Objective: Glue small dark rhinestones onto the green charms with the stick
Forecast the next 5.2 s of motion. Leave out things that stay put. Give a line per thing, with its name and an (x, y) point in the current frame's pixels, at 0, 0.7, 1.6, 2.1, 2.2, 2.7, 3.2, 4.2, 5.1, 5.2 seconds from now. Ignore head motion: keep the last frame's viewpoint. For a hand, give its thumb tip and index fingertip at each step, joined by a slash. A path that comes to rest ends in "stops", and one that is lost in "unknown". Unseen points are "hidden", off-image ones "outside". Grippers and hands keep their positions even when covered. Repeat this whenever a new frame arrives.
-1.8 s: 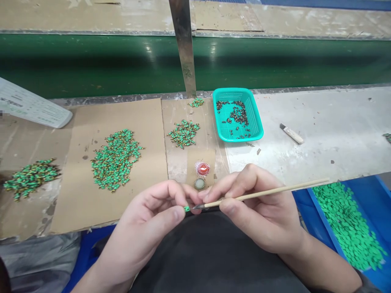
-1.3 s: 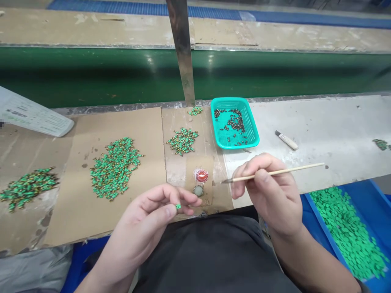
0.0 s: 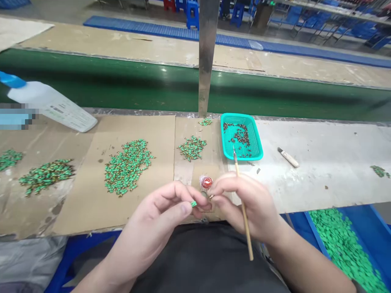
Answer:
thin wooden stick with dark tip: (243, 203) (236, 219) (228, 216) (247, 217) (248, 218) (248, 224) (254, 238) (246, 224) (242, 215) (242, 213)
small green charm: (194, 203) (198, 209) (198, 205) (202, 209) (204, 211) (207, 222) (210, 236) (206, 213) (205, 205) (205, 203)
small dark rhinestone: (210, 197) (202, 208) (205, 209) (207, 209) (209, 211) hidden hidden (208, 213) (207, 207) (207, 206)
left hand: (198, 199)/(192, 212) (203, 206)/(195, 219) (200, 195)/(193, 204) (197, 210)/(197, 215) (197, 216)/(200, 220) (184, 220)/(203, 228) (184, 236)/(199, 241) (192, 214)/(199, 221) (207, 203)/(205, 214) (208, 203)/(205, 213)
right hand: (215, 195)/(215, 199) (206, 209)/(202, 215) (213, 206)/(197, 216) (207, 212)/(211, 213) (206, 216)/(211, 216) (212, 226)/(209, 226) (216, 240)/(210, 244) (207, 214)/(209, 220) (203, 208)/(209, 216) (204, 207)/(208, 214)

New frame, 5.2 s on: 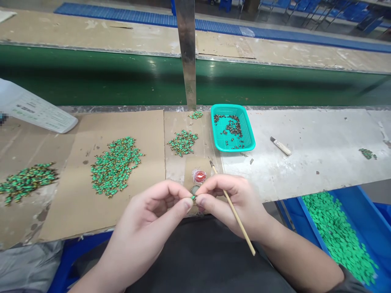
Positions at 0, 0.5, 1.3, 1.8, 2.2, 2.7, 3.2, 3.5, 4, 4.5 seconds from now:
thin wooden stick with dark tip: (231, 204) (232, 205) (233, 205) (258, 188) (263, 185) (246, 164) (221, 168) (225, 166) (223, 167) (235, 171)
small green charm: hidden hidden hidden hidden hidden hidden (160, 173) (163, 178) (171, 185) (183, 194)
left hand: (197, 197)/(194, 208) (193, 198)/(186, 211) (199, 201)/(194, 208) (187, 143)/(183, 141) (145, 145)/(141, 140) (146, 153)/(139, 156) (164, 173)/(159, 175) (167, 177)/(163, 179) (180, 187)/(171, 190) (189, 191)/(182, 203)
right hand: (192, 202)/(197, 209) (190, 201)/(195, 203) (197, 200)/(199, 208) (234, 164)/(220, 177) (242, 172)/(239, 174) (231, 167)/(229, 168) (215, 165)/(216, 170) (213, 166)/(215, 173) (213, 167)/(215, 171) (218, 174)/(218, 177)

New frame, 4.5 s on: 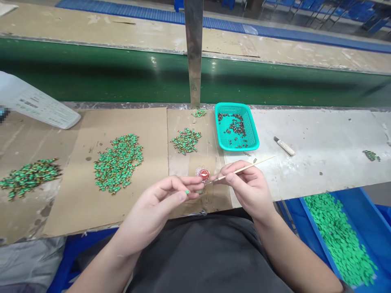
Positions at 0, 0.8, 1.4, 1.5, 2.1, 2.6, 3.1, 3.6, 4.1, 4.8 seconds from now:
thin wooden stick with dark tip: (240, 170) (246, 181) (248, 182) (248, 182) (249, 182) (249, 181) (249, 182) (272, 170) (235, 130) (250, 169)
small green charm: (188, 192) (192, 202) (194, 204) (193, 204) (193, 206) (193, 206) (193, 205) (191, 198) (183, 188) (189, 196)
left hand: (194, 189)/(186, 201) (196, 198)/(190, 212) (195, 202)/(191, 215) (194, 202)/(190, 213) (196, 202)/(192, 212) (196, 202)/(193, 212) (196, 202)/(191, 214) (192, 197)/(190, 206) (187, 181)/(185, 191) (193, 193)/(191, 203)
right hand: (223, 173)/(223, 175) (214, 194)/(217, 192) (211, 198)/(213, 199) (212, 198)/(214, 199) (214, 196)/(216, 198) (214, 196)/(218, 197) (214, 195)/(217, 197) (244, 173)/(244, 173) (224, 130)/(224, 130) (220, 169)/(223, 172)

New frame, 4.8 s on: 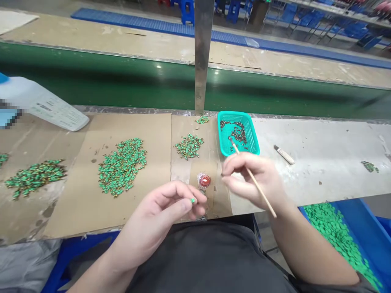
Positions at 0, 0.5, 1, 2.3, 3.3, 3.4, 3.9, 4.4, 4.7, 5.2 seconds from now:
thin wooden stick with dark tip: (252, 176) (239, 207) (236, 209) (234, 212) (233, 213) (233, 213) (234, 213) (236, 205) (250, 192) (266, 203)
small green charm: (193, 200) (201, 204) (201, 203) (198, 208) (198, 209) (198, 209) (198, 208) (203, 200) hidden hidden
small dark rhinestone: (222, 175) (204, 203) hidden (201, 207) (201, 209) (201, 209) (201, 209) (205, 200) hidden hidden
left hand: (198, 197)/(195, 207) (204, 204)/(200, 217) (206, 201)/(200, 217) (204, 205)/(194, 225) (202, 207)/(193, 227) (202, 206)/(194, 226) (203, 207)/(195, 225) (205, 199)/(201, 214) (190, 159)/(189, 165) (161, 140)/(157, 135)
right hand: (223, 175)/(226, 178) (209, 201)/(207, 208) (209, 203)/(205, 208) (203, 206)/(204, 217) (204, 209)/(202, 219) (204, 209)/(202, 219) (205, 207)/(202, 219) (207, 200)/(206, 208) (230, 181)/(226, 186) (258, 187)/(232, 185)

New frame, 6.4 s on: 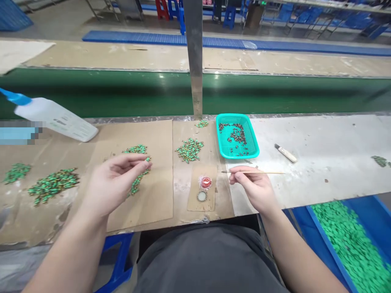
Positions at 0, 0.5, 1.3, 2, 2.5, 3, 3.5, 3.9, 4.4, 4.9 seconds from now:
thin wooden stick with dark tip: (253, 173) (226, 173) (240, 183) stops
small green charm: (148, 160) (181, 180) (193, 197) (193, 200) stops
left hand: (153, 161)/(146, 160) (189, 182)/(179, 187) (198, 194)/(193, 207) stops
right hand: (232, 171)/(229, 173) (218, 172)/(221, 178) (220, 188)/(221, 191) (212, 192)/(214, 192) (212, 193)/(214, 195) (213, 191)/(216, 194) (213, 192)/(214, 195) (213, 191)/(215, 195) stops

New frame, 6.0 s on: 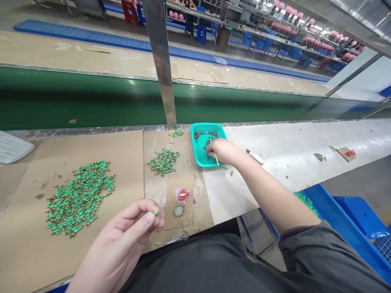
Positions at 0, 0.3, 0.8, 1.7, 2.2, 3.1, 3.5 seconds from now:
thin wooden stick with dark tip: (214, 151) (212, 154) (214, 201) (205, 216) (205, 214) (206, 221) (208, 220)
small green charm: (155, 212) (157, 212) (165, 218) (170, 223) (166, 222) (171, 230) (172, 230)
small dark rhinestone: hidden hidden (181, 208) (171, 224) (170, 221) (173, 229) (174, 230)
left hand: (156, 209)/(155, 219) (155, 209)/(156, 217) (169, 216)/(169, 226) (175, 221)/(172, 237) (174, 221)/(167, 228) (163, 233)/(168, 240) (163, 234)/(168, 242)
right hand: (202, 156)/(204, 153) (202, 160)/(202, 155) (182, 206)/(185, 209) (174, 224)/(173, 235) (170, 224)/(171, 228) (172, 231)/(172, 238) (170, 234)/(174, 240)

